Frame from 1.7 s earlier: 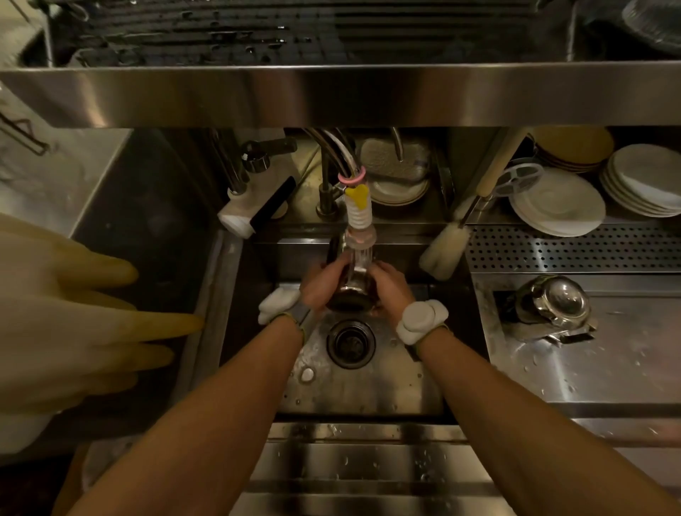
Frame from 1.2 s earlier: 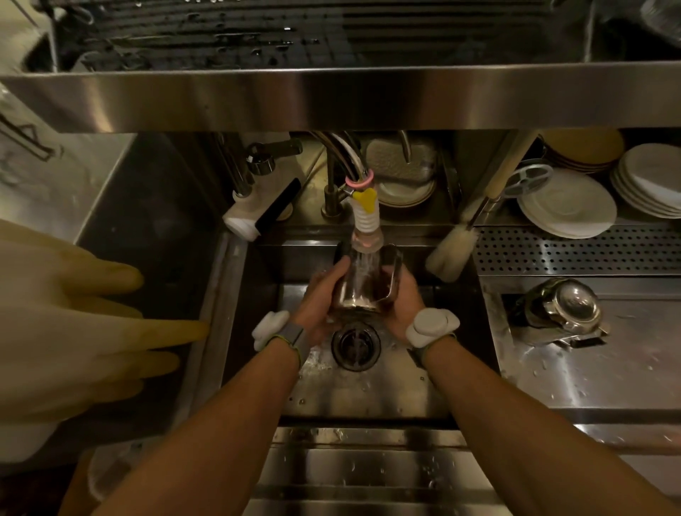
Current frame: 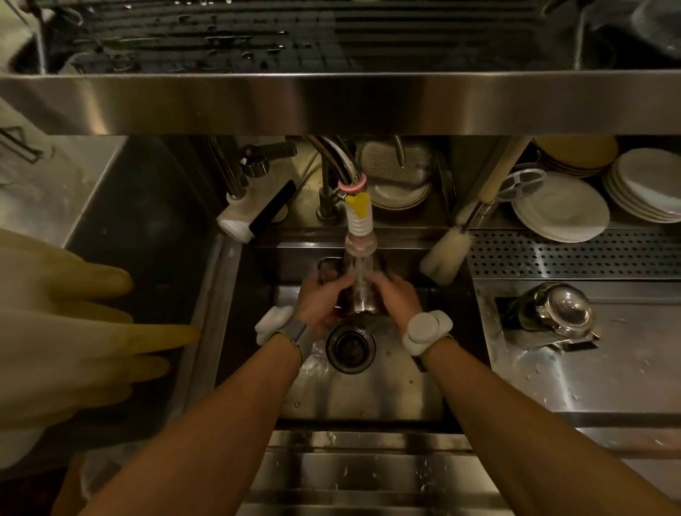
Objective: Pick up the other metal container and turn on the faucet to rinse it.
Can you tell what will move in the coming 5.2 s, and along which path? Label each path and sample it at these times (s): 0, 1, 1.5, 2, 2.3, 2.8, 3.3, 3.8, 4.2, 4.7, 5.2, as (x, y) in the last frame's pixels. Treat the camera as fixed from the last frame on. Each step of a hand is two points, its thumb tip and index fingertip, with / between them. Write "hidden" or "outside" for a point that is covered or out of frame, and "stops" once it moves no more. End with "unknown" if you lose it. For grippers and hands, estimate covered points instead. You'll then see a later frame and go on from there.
left hand: (356, 273)/(350, 276) (296, 268)/(324, 290) (310, 258)/(332, 282) (384, 283)/(365, 282) (342, 258)/(356, 280) (321, 246)/(360, 276) (307, 251)/(343, 286) (293, 256)/(318, 286) (300, 256)/(323, 280) (308, 263)/(324, 280) (365, 269)/(370, 266)
right hand: (357, 262)/(370, 274) (336, 307)/(371, 250) (349, 306)/(377, 255) (374, 276)/(364, 290) (356, 267)/(353, 266) (375, 254)/(360, 272) (338, 305)/(365, 252) (333, 312)/(365, 255) (348, 313)/(379, 257) (340, 309)/(374, 253) (356, 283)/(372, 263)

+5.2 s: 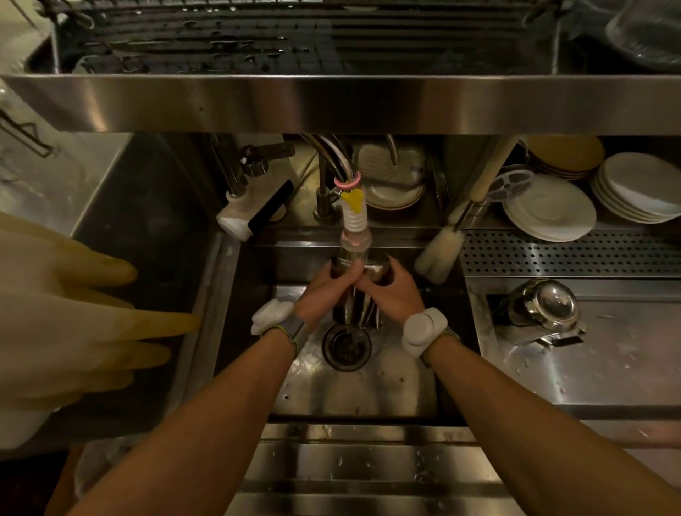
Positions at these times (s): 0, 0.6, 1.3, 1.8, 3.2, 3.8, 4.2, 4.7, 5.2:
larger steel pitcher: (359, 293) (358, 287) (356, 280) (358, 275) (350, 279) (348, 280) (355, 276) (361, 262) (351, 268)
left hand: (360, 264)/(365, 262) (323, 246)/(348, 264) (317, 248)/(329, 272) (333, 255)/(340, 269) (352, 235)/(352, 258) (343, 251)/(359, 267) (334, 235)/(350, 254) (306, 178)/(278, 148) (297, 171)/(283, 155)
right hand: (351, 278)/(367, 259) (353, 265)/(362, 270) (343, 308)/(370, 257) (333, 297)/(380, 251) (356, 251)/(355, 261) (354, 253)/(362, 252) (342, 282)/(349, 264) (342, 290)/(381, 243) (333, 306)/(369, 244)

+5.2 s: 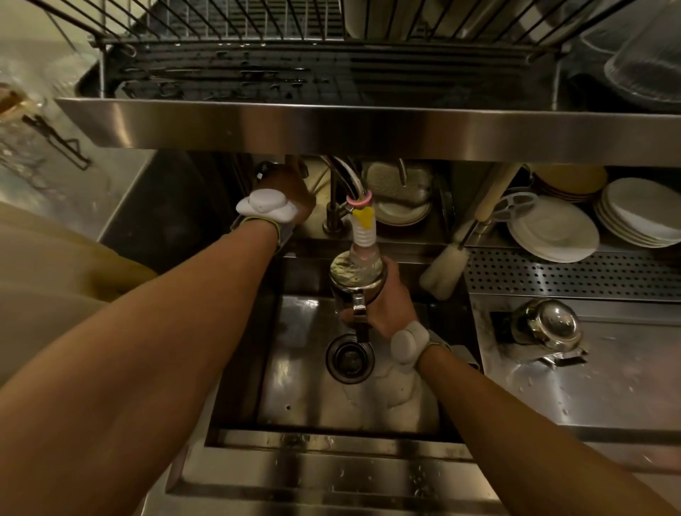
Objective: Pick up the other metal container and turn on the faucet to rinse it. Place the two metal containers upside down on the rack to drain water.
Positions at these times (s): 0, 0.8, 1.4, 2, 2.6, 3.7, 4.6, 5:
larger steel pitcher: (358, 281) (362, 301) (346, 305) (364, 325) (446, 330) (656, 383) (388, 322) (383, 338)
smaller steel pitcher: (547, 326) (547, 326) (547, 326) (547, 326) (547, 326) (536, 331) (300, 323) (304, 329)
left hand: (308, 187)/(296, 172) (356, 262)/(330, 247) (360, 286)/(325, 286) (353, 280)/(366, 317) (408, 309)/(395, 309) (582, 357)/(578, 316) (325, 349)/(300, 302) (318, 348)/(308, 303)
right hand: (339, 318)/(376, 258) (350, 323)/(380, 278) (331, 341)/(363, 281) (343, 353)/(375, 297) (431, 363)/(445, 308) (653, 401)/(644, 323) (371, 351)/(388, 285) (369, 357)/(390, 308)

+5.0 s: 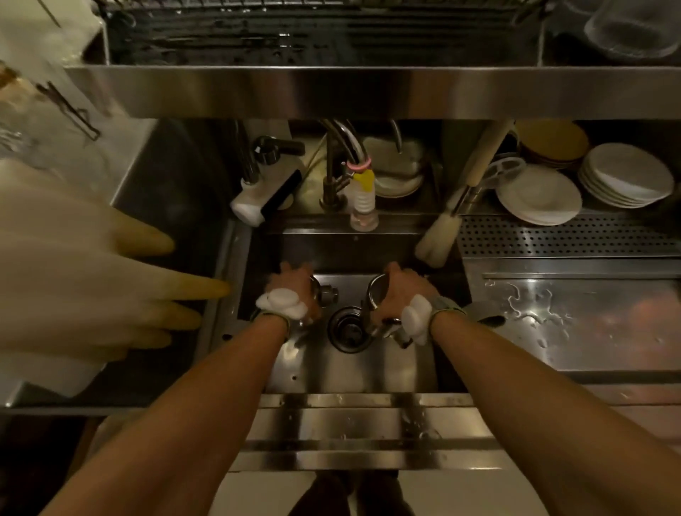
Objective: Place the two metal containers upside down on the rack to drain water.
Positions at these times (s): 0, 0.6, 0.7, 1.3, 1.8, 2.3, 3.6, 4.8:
larger steel pitcher: (383, 301) (398, 262) (397, 303) (389, 304) (394, 298) (403, 283) (394, 288) (390, 293)
smaller steel pitcher: (306, 298) (311, 264) (313, 298) (318, 306) (310, 291) (309, 277) (319, 286) (319, 288)
left hand: (322, 312)/(310, 272) (334, 289)/(310, 253) (334, 312)/(318, 275) (341, 313)/(312, 290) (336, 304)/(310, 273) (332, 293)/(308, 257) (344, 300)/(318, 269) (339, 306)/(323, 260)
right hand: (371, 318)/(389, 274) (383, 292)/(409, 244) (382, 317)/(401, 269) (378, 323)/(398, 277) (378, 313)/(399, 273) (383, 301)/(406, 258) (382, 315)/(396, 270) (372, 306)/(389, 255)

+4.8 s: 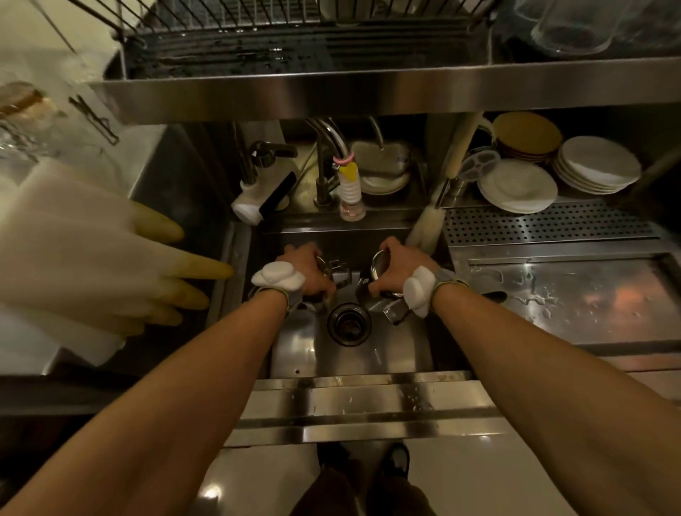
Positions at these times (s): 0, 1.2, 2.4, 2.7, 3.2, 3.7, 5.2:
larger steel pitcher: (381, 281) (371, 79) outside outside outside outside outside
smaller steel pitcher: (317, 282) (179, 96) outside outside outside outside outside
left hand: (334, 294)/(319, 255) (220, 72)/outside outside outside outside outside outside
right hand: (364, 292)/(380, 247) (317, 25)/outside outside outside outside outside outside

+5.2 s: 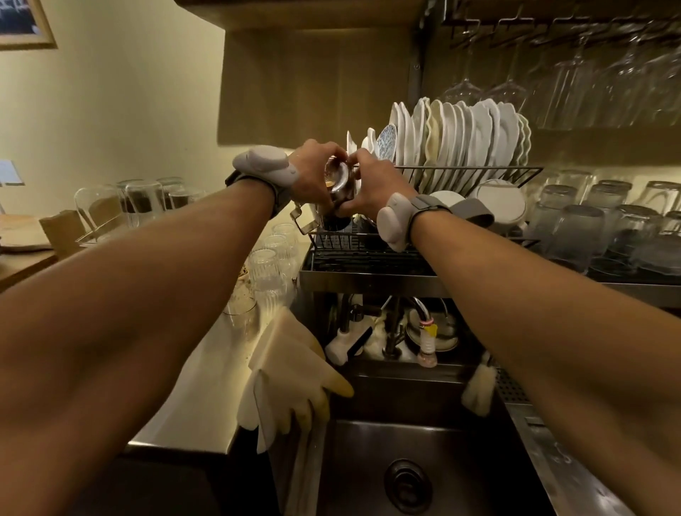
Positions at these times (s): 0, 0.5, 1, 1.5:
smaller steel pitcher: (333, 191) (341, 204) stops
left hand: (331, 213)/(343, 158) (335, 231)/(353, 174) (349, 223)/(346, 197) (358, 228)/(339, 191)
right hand: (334, 215)/(347, 167) (333, 229)/(348, 186) (332, 221)/(345, 201) (342, 224)/(348, 194)

